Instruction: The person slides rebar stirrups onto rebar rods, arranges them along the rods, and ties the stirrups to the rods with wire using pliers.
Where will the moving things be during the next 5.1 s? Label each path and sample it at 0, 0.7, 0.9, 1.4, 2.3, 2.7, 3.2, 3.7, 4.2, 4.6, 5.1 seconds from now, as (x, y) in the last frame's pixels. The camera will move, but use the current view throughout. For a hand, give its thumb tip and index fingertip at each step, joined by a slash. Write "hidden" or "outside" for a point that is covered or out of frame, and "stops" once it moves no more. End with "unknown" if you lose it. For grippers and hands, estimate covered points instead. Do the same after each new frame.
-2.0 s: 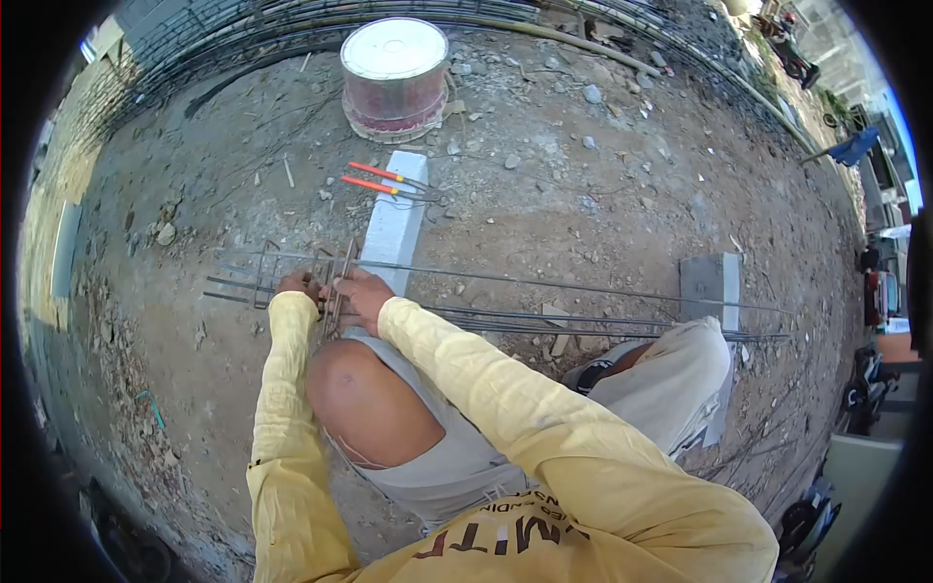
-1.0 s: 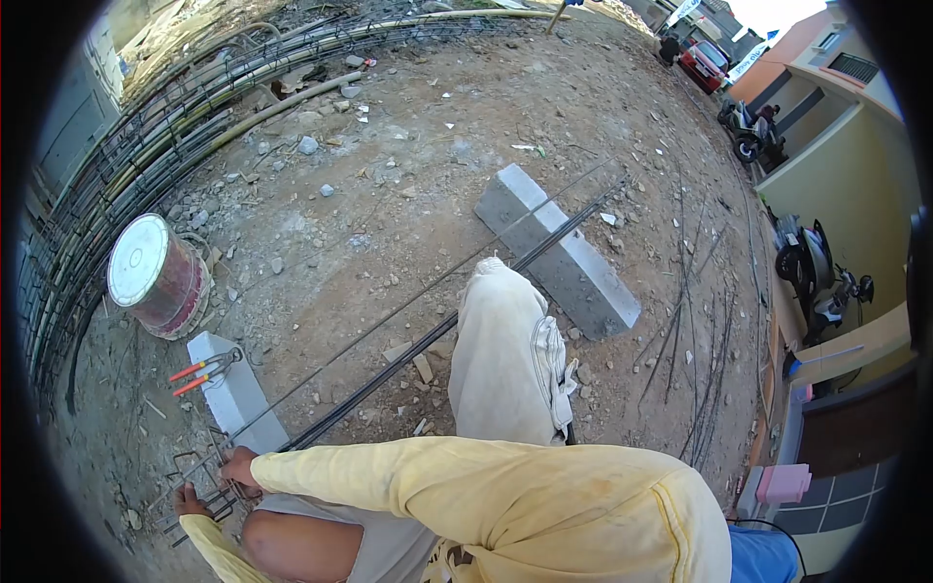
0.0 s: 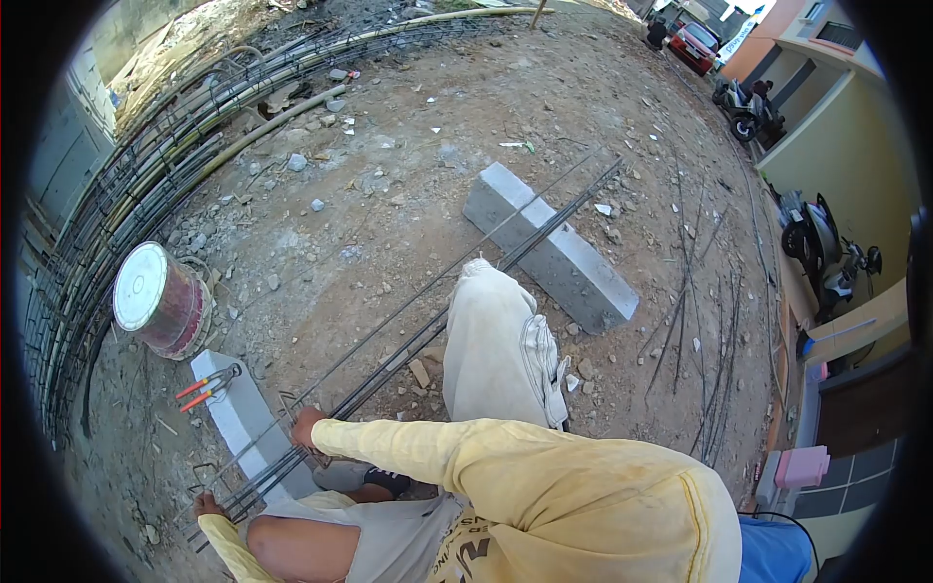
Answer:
rebar stirrup: (297, 418) (293, 423) (295, 422) (297, 420) (355, 379) (366, 366) (419, 318) stops
rebar stirrup: (292, 424) (292, 433) (293, 432) (297, 435) (354, 390) (353, 386) (350, 386) stops
rebar stirrup: (207, 482) (228, 481) (232, 481) (244, 486) hidden hidden (282, 442) stops
long rebar rods: (401, 357) (401, 357) (401, 357) (401, 357) (336, 409) (344, 402) (370, 385) (370, 385) (378, 377) (392, 369) (407, 357)
left hand: (203, 490)/(208, 496) (226, 488)/(225, 489) (231, 487)/(230, 487) (228, 463)/(225, 463) (299, 455)/(294, 446) (283, 458)/(279, 452) (351, 400)/(343, 402) (349, 400)/(338, 409) (326, 422)/(342, 424) stops
right hand: (298, 440)/(303, 433) (289, 435)/(295, 437) (290, 435)/(296, 436) (295, 433)/(297, 434) (364, 385)/(359, 376) (369, 374)/(366, 361) (424, 330)/(423, 316) (419, 329)/(421, 319) (431, 360)/(434, 359) (456, 304)/(454, 315) (459, 311)/(470, 313)

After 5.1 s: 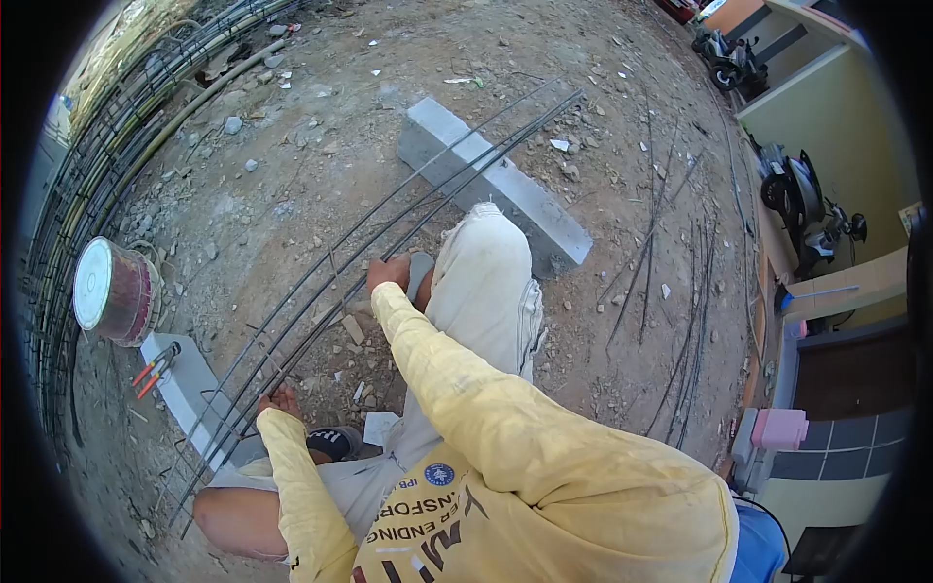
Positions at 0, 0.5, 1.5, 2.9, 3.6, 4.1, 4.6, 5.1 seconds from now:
long rebar rods: (328, 316) (348, 298) (299, 351) (280, 370) stops
thin tie wire: hidden hidden hidden hidden hidden hidden (175, 223) (209, 364)
left hand: (259, 397)/(270, 387) (260, 395)/(274, 387) (274, 397)/(289, 398) (166, 381)/(162, 381) unknown
right hand: (376, 262)/(390, 263) (383, 268)/(398, 268) (323, 270)/(329, 256) (250, 267)/(252, 258) unknown

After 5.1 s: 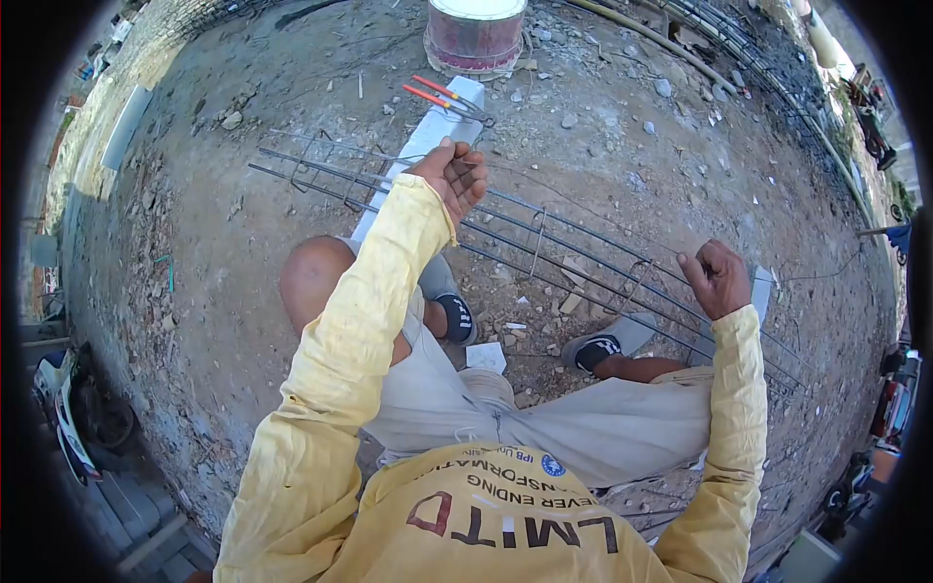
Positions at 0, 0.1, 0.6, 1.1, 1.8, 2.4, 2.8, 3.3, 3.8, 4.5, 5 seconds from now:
thin tie wire: (583, 207) (595, 216) (574, 287) (583, 281) (560, 275) (561, 275) (563, 274) (558, 275) (558, 281) (561, 285) (541, 283)
left hand: (448, 141)/(463, 152) (475, 166)/(489, 176) (605, 338)/(619, 326) (548, 284)/(532, 275) (522, 270)/(518, 263) (525, 267)/(521, 265) (532, 265)/(531, 268) (528, 274)/(524, 274) (547, 300)/(541, 294) (537, 300)/(532, 298) (537, 301)/(527, 304)
right hand: (686, 262)/(706, 274) (700, 257)/(717, 272) (579, 295)/(577, 279) (637, 260)/(632, 248) (616, 288)/(607, 281) (606, 292)/(603, 286) (610, 291)/(602, 284) (600, 282)/(594, 277) (584, 279)/(581, 277) (586, 266)/(593, 266) (557, 268)/(563, 269)

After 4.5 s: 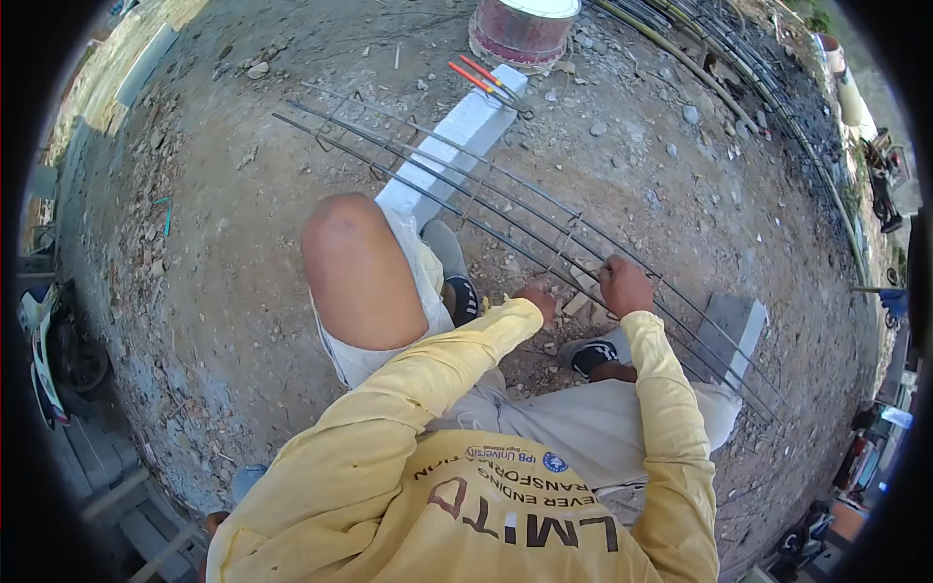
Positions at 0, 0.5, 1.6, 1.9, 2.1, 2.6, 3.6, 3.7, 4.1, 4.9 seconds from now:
thin tie wire: (576, 284) (557, 279) (558, 275) (560, 273) (556, 273) (551, 272) (543, 275) stops
left hand: (549, 295)/(544, 293) (550, 297)/(537, 298) (560, 259)/(557, 276) (559, 272)/(547, 279) (549, 254)/(542, 266) (538, 247)/(529, 265) (536, 264)/(524, 264) (533, 266)/(525, 267) (537, 270)/(535, 277) (543, 277)/(535, 288)
right hand: (606, 270)/(611, 271) (578, 266)/(582, 269) (565, 284)/(562, 278) (564, 282)/(563, 276) (563, 283)/(564, 280) (562, 283)/(563, 277) (553, 290)/(554, 280) (553, 290)/(554, 279) (547, 290)/(547, 281) (538, 285)/(530, 289)

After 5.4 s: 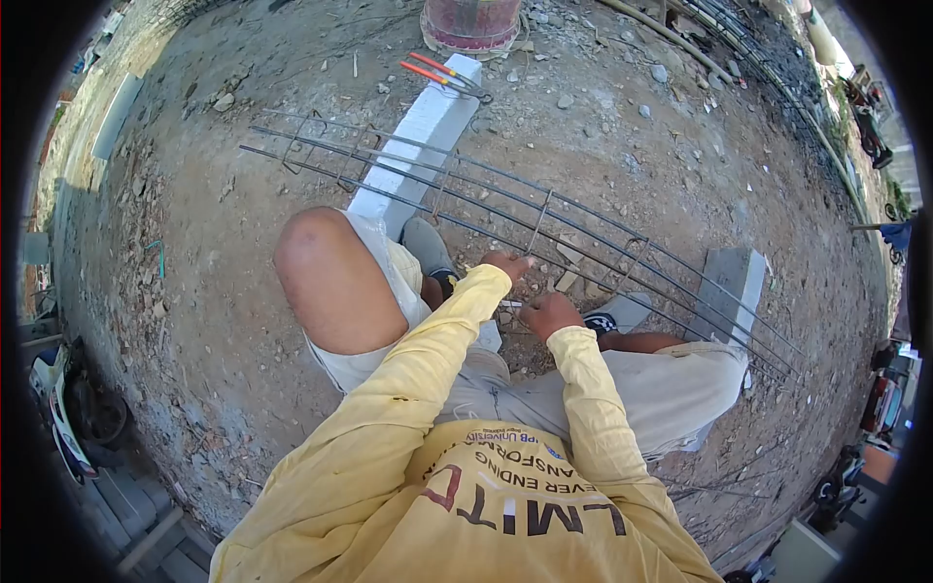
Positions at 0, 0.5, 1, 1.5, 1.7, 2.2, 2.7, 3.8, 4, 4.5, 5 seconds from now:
orange-handled pliers: (445, 77) (445, 77) (486, 84) (540, 98) (566, 106) (570, 183) (440, 97) (481, 134) stops
black pliers with yellow bands: hidden hidden hidden hidden hidden hidden hidden (598, 462) (596, 470) (591, 469) (588, 482)
thin tie wire: (525, 271) (530, 258) (524, 249) (527, 252) (527, 255) (526, 261) hidden hidden hidden hidden hidden
left hand: (530, 263)/(516, 270) (530, 261)/(516, 262) (528, 259)/(518, 263) (532, 260)/(519, 267) (535, 261)/(517, 268) (533, 272)/(513, 274) (433, 259)/(427, 243) (249, 183)/(266, 181) (222, 130)/(243, 122) outside (584, 110)/(579, 111)
right hand: (521, 310)/(529, 311) (501, 130)/(508, 137) (480, 95)/(481, 102) (515, 81)/(528, 79) (623, 96)/(619, 92) (639, 175)/(630, 181) (479, 110)/(473, 111) (632, 437)/(621, 427) (611, 460)/(614, 440) (577, 491)/(586, 480) (569, 511)/(572, 507)

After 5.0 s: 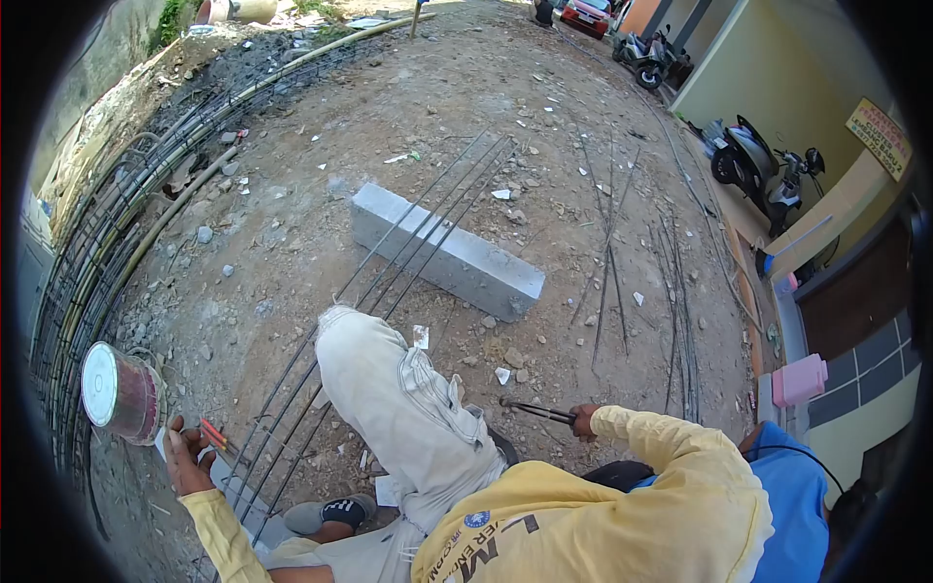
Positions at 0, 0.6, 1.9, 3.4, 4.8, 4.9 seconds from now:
black pliers with yellow bands: (542, 412) (443, 218) (329, 461) (329, 469) (332, 460) (333, 460)
long rebar rods: (357, 302) (295, 414) (291, 435) (290, 434) (294, 427) (294, 425)
left hand: (170, 431)/(176, 420) (274, 435)/(276, 442) (297, 446)/(304, 457) stops
right hand: (571, 432)/(569, 428) (430, 251)/(423, 216) (358, 471)/(339, 459) (335, 482)/(356, 480) (354, 479)/(359, 454) (362, 478)/(359, 446)

